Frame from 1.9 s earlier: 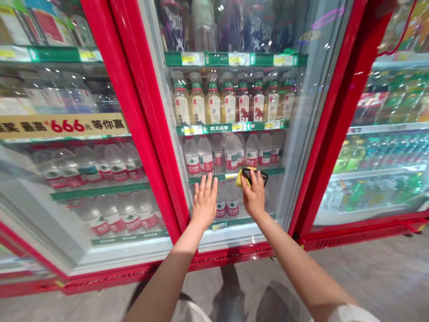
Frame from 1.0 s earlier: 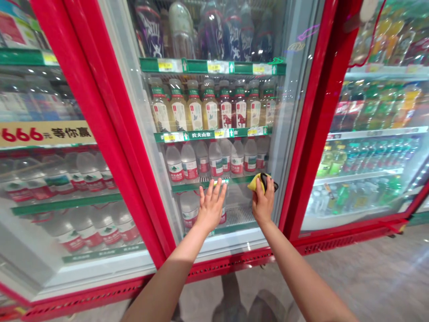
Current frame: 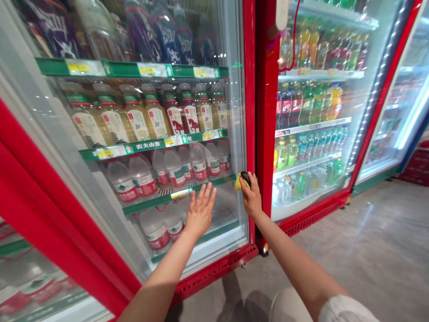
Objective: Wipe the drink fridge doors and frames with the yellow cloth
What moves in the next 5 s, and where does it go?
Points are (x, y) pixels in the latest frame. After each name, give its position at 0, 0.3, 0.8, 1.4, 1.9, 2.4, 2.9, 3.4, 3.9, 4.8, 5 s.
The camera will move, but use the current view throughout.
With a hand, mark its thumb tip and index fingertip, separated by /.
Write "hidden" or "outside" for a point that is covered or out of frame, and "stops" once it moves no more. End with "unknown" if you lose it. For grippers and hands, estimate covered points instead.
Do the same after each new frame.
yellow and black cloth: (243, 182) (246, 175) (243, 173) (240, 159) (227, 167) (205, 175) (189, 171) (156, 162) (161, 159) (110, 165) (121, 192)
left hand: (208, 209)/(216, 189) (214, 207)/(221, 187) (214, 207)/(222, 188) (209, 194)/(213, 175) (194, 200)/(196, 179) (179, 204)/(180, 183) (156, 211)/(158, 189) (165, 189)/(156, 167) (174, 172)/(177, 154) (139, 179)/(133, 159) (140, 193)/(137, 176)
right hand: (247, 187)/(240, 175) (247, 184)/(244, 171) (246, 180)/(241, 168) (242, 164)/(237, 152) (227, 171)/(217, 164) (209, 181)/(193, 176) (188, 180)/(173, 173) (160, 161)/(166, 141) (195, 165)/(193, 162) (180, 180)/(168, 172) (177, 186)/(164, 178)

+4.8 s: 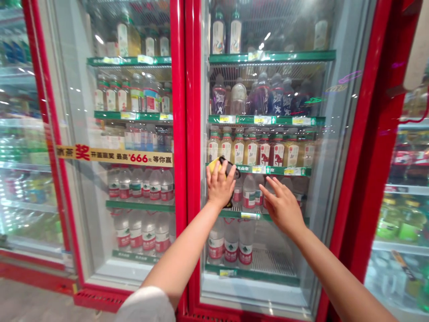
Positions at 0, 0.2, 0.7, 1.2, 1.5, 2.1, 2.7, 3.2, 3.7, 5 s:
yellow and black cloth: (222, 172) (221, 192) (212, 192) (204, 195) (194, 190) (195, 135) (201, 197) (214, 181) (235, 182) (251, 160)
left hand: (233, 186)/(236, 172) (230, 198)/(234, 184) (223, 200)/(224, 185) (207, 204)/(216, 194) (201, 196)/(206, 185) (203, 144)/(206, 131) (206, 207)/(213, 193) (222, 192)/(225, 177) (238, 194)/(247, 183) (262, 171)/(266, 155)
right hand: (268, 199)/(258, 189) (264, 202)/(254, 192) (254, 204)/(245, 195) (248, 204)/(238, 194) (246, 202)/(237, 194) (228, 173)/(220, 163) (235, 202)/(223, 192) (248, 199)/(238, 189) (267, 200)/(256, 188) (310, 195)/(297, 184)

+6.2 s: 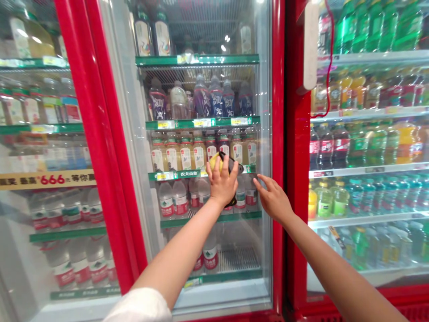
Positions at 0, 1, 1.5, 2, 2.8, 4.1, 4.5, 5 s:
yellow and black cloth: (225, 168) (252, 175) (254, 188) (266, 147) (240, 144) (199, 155) (206, 148) (199, 165)
left hand: (232, 181)/(236, 166) (256, 186)/(269, 179) (259, 198)/(270, 193) (273, 161)/(282, 151) (251, 160)/(258, 143) (212, 168)/(216, 152) (216, 162)/(221, 146) (206, 180)/(212, 165)
right hand: (263, 192)/(251, 181) (277, 194)/(265, 185) (284, 201)/(272, 191) (292, 191)/(279, 179) (287, 184)/(273, 171) (252, 174)/(242, 162) (244, 174)/(232, 158) (227, 179)/(215, 163)

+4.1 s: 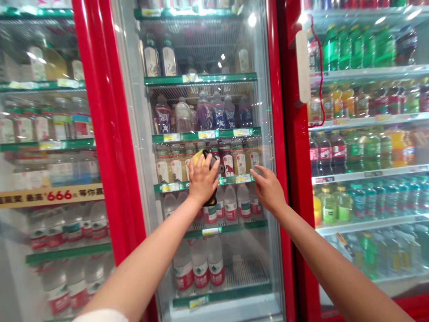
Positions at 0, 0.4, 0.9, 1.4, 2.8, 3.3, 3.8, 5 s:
yellow and black cloth: (206, 165) (212, 158) (205, 175) (186, 185) (154, 182) (132, 205) (133, 174) (169, 156)
left hand: (218, 177)/(222, 162) (223, 172)/(227, 156) (212, 189)/(218, 174) (195, 198)/(199, 182) (163, 184)/(161, 170) (145, 209)/(150, 195) (144, 181)/(146, 168) (181, 159)/(177, 145)
right hand: (258, 181)/(248, 171) (250, 182)/(237, 167) (234, 187)/(221, 172) (213, 195)/(203, 182) (212, 199)/(205, 185) unknown

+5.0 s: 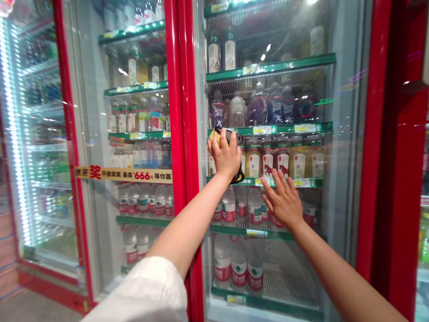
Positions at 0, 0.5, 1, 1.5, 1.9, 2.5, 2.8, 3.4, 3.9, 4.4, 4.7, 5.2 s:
yellow and black cloth: (226, 146) (227, 143) (229, 146) (239, 167) (244, 198) (231, 187) (223, 188) (252, 185) (261, 140) (273, 127) (300, 159) (318, 158)
left hand: (237, 149)/(234, 136) (240, 145)/(240, 132) (241, 152)/(244, 139) (248, 177)/(255, 164) (254, 211)/(261, 198) (241, 199)/(245, 186) (234, 194)/(233, 179) (257, 193)/(269, 184) (275, 148)/(278, 132) (288, 136)/(292, 119) (305, 170)/(322, 162) (326, 175)/(343, 168)
right hand: (263, 195)/(261, 178) (264, 193)/(260, 177) (265, 192)/(259, 176) (271, 193)/(262, 179) (271, 194)/(263, 180) (271, 195)/(263, 181) (271, 193)/(262, 180) (345, 199)/(343, 181) (345, 194)/(354, 178) stops

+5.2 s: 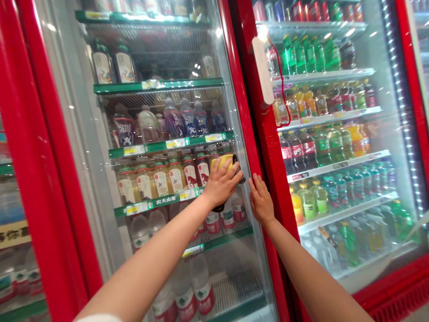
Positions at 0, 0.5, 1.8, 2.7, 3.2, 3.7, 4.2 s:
yellow and black cloth: (225, 169) (232, 130) (221, 188) (220, 148) (248, 150) (245, 142) (244, 140)
left hand: (234, 182)/(243, 174) (244, 139)/(249, 130) (229, 197)/(237, 188) (235, 158)/(239, 150) (257, 162)/(263, 156) (249, 154)/(256, 147) (243, 147)/(253, 143)
right hand: (252, 193)/(250, 180) (257, 195)/(253, 180) (260, 195)/(255, 181) (262, 194)/(254, 179) (257, 195)/(247, 183) (259, 203)/(243, 186) (265, 163)/(250, 144)

